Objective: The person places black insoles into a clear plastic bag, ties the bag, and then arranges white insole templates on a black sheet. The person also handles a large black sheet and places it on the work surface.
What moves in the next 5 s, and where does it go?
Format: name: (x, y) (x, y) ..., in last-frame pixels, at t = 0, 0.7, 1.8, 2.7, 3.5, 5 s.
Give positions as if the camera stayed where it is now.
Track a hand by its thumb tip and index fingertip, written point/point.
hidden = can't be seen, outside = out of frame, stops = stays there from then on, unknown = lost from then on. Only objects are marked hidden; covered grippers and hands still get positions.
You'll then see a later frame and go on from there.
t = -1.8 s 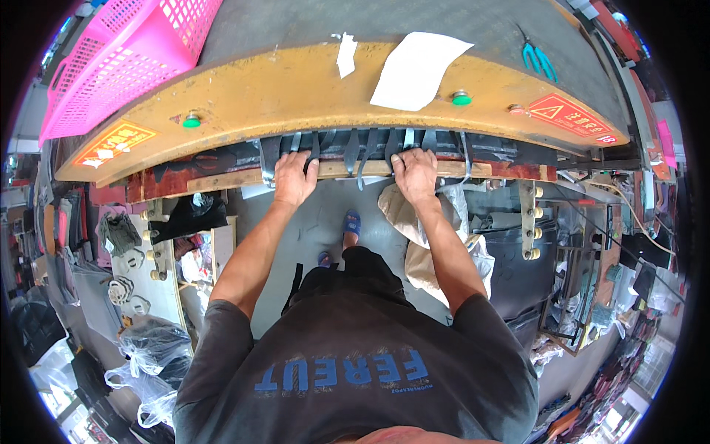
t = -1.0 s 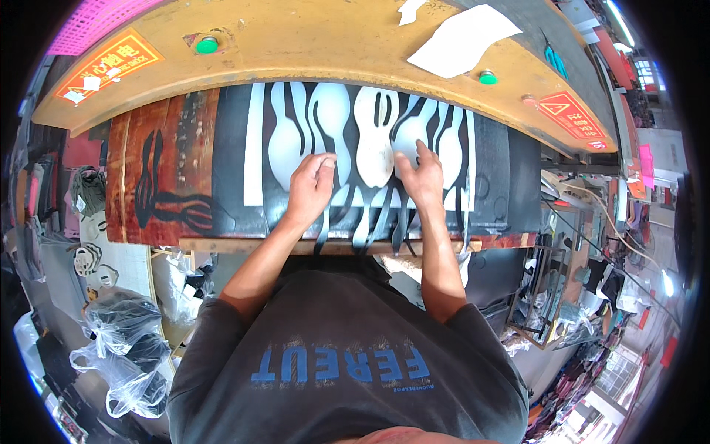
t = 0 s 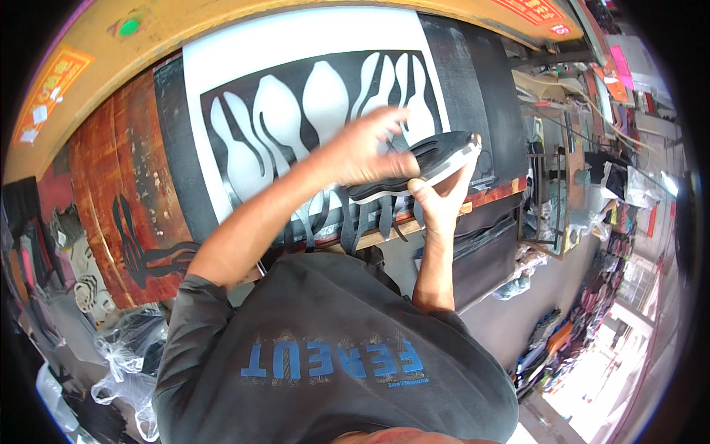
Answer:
cream sole-shaped cutting die: (427, 172) (411, 181) (419, 169) (419, 162) (522, 174) (473, 99)
black slotted cut piece: (419, 155) (408, 174) (414, 157) (206, 169) (179, 210) (190, 224)
left hand: (404, 155)/(402, 109) (430, 153)/(423, 139) (422, 165)/(414, 136) (149, 181)/(154, 192) (163, 252)/(165, 259) (183, 268)/(189, 272)
right hand: (409, 184)/(470, 137) (379, 212)/(430, 139) (389, 193)/(432, 130) (423, 168)/(453, 133) (523, 173)/(545, 182) (481, 129)/(458, 112)

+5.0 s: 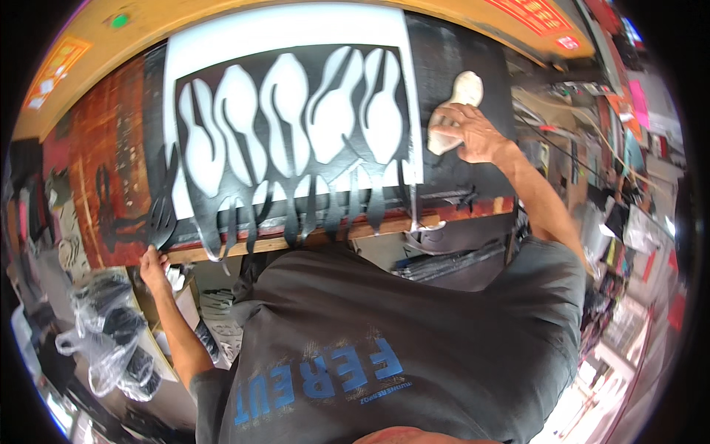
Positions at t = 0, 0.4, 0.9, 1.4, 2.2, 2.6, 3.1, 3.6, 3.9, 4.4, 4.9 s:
black slotted cut piece: (163, 205) (159, 200) (154, 195) (175, 192) (130, 138) (150, 204) (163, 200) (142, 190) (139, 190) (166, 171) (131, 163)
left hand: (150, 246)/(156, 251) (146, 239)/(152, 248) (141, 234)/(147, 242) (158, 241)/(164, 240) (135, 226)/(132, 225) (126, 212)/(136, 208) (132, 197)/(137, 195) (127, 207)/(136, 201) (131, 207)/(145, 200) (149, 212)/(144, 200) (120, 174)/(122, 162)
right hand: (463, 145)/(438, 124) (464, 191)/(476, 189) (464, 213)/(461, 215) (472, 218)/(474, 216) (132, 165)/(111, 162) (175, 205)/(162, 214) (157, 211)/(160, 206) (125, 185)/(131, 182) (129, 196)/(132, 184) (155, 123)/(149, 141) (129, 134)/(133, 131)

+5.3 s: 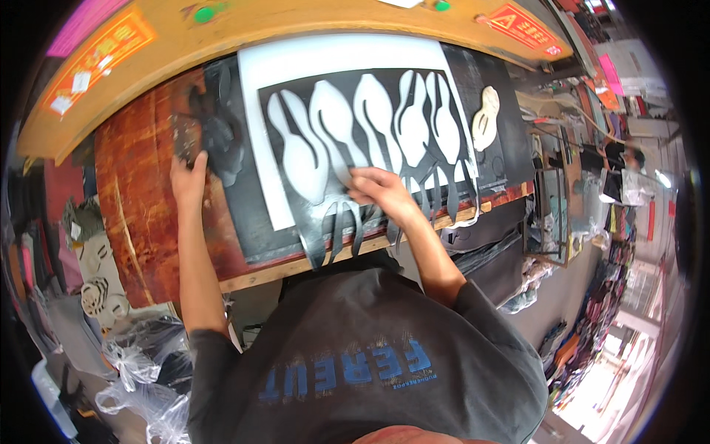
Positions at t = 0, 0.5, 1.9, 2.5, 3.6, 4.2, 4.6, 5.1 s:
black sheet with cut-out holes: (372, 150) (380, 156) (493, 346) (415, 393) (406, 366) stops
large black sheet: hidden hidden hidden (467, 291) (467, 291) (463, 298) (474, 303) (493, 310)
left hand: (201, 153)/(193, 151) (289, 236)/(282, 239) (547, 305)/(531, 302) (489, 430)/(488, 422) (458, 279)/(451, 278) (452, 276)/(442, 276) (464, 277)/(450, 274) (495, 295)/(488, 294)
right hand: (359, 178)/(354, 171) (466, 192)/(464, 184) (454, 395)/(457, 392) (393, 435)/(395, 433) (446, 341)/(439, 339) (472, 326)/(467, 329) (508, 320)/(504, 325) (511, 330)/(507, 332)

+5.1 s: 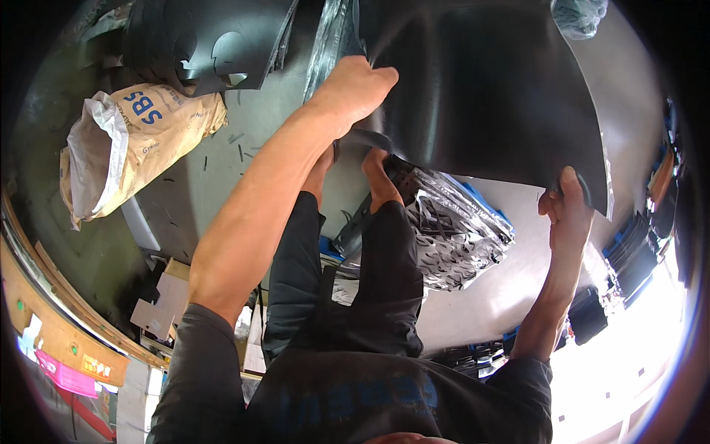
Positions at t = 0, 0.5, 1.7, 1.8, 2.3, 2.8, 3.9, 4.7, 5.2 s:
cream sole-shaped cutting die: hidden hidden hidden hidden (17, 252) (17, 252) (17, 252) (16, 247) (86, 339)
large black sheet: (483, 94) (475, 100) (385, 71) (387, 57) (108, 288) (112, 336) (73, 309) (74, 322) (74, 322)
left hand: (397, 78)/(380, 89) (272, 53)/(272, 66) (292, 72)/(283, 81) (303, 72)/(300, 77) (93, 381)/(72, 371) (160, 385)/(162, 379) (116, 329)/(123, 329) (115, 330)/(114, 332) (121, 339)/(116, 337)
right hand: (569, 166)/(557, 174) (569, 287)/(550, 280) (456, 138)/(447, 144) (462, 131)/(450, 135) (242, 85)/(256, 41) (72, 284)/(69, 266) (48, 269)/(50, 257) (14, 241)/(14, 212) (87, 339)/(73, 313)

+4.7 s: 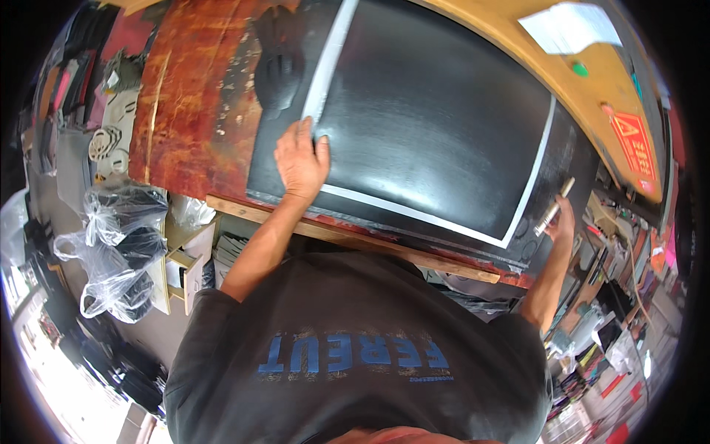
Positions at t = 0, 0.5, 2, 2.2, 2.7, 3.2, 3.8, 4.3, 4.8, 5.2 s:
cream sole-shaped cutting die: (554, 206) (394, 116) (354, 120) (354, 120) (354, 120) (354, 120) (354, 120) (354, 120) (354, 120) (357, 113)
left hand: (324, 140)/(308, 118) (310, 156)/(303, 127) (206, 287)/(210, 286) (192, 278)/(191, 275) (200, 270)/(196, 266) unknown
right hand: (558, 194)/(555, 192) (392, 119)/(428, 96) (391, 92)/(428, 77) (415, 119)/(439, 104) (330, 199)/(345, 188) (291, 222)/(301, 208) (302, 231)/(314, 215) (314, 235)/(321, 221) (348, 224)/(354, 206) (340, 127)/(377, 100)

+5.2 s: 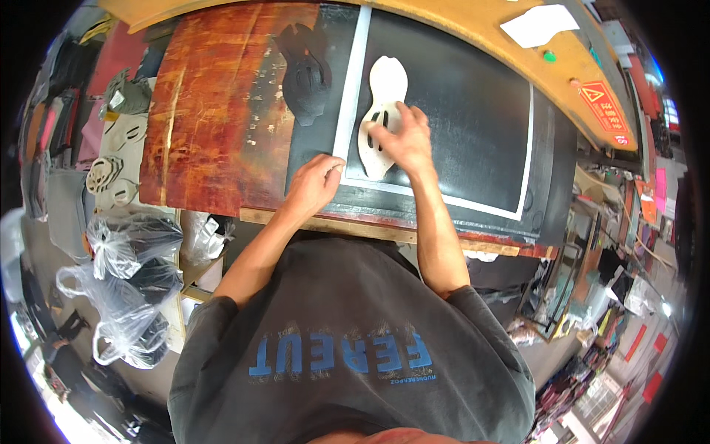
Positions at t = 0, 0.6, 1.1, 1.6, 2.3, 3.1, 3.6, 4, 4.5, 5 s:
cream sole-shaped cutting die: (383, 117) (386, 90) (395, 41) outside outside outside outside (393, 1) (395, 65) (433, 81)
black slotted cut piece: hidden hidden hidden hidden hidden hidden hidden hidden (403, 108) (258, 122)
red wooden sliding press table: (361, 128) (361, 128) (361, 128) (361, 128) (374, 98) (361, 88) (364, 86) (368, 124) stops
left hand: (336, 169)/(340, 164) (333, 152)/(336, 151) (342, 120)/(340, 123) (346, 125)/(343, 126) (349, 92)/(343, 95) (357, 40)/(351, 41) (353, 56)/(348, 59) (366, 107)/(370, 96) (408, 187)/(395, 153) (258, 158)/(268, 171)
right hand: (370, 130)/(396, 104) (418, 109)/(431, 100) (385, 69)/(407, 56) outside/(348, 5) (423, 86)/(415, 89) (420, 60)/(421, 59) (417, 78)/(419, 82) (363, 74)/(383, 50) (417, 121)/(421, 96) (430, 119)/(432, 98)

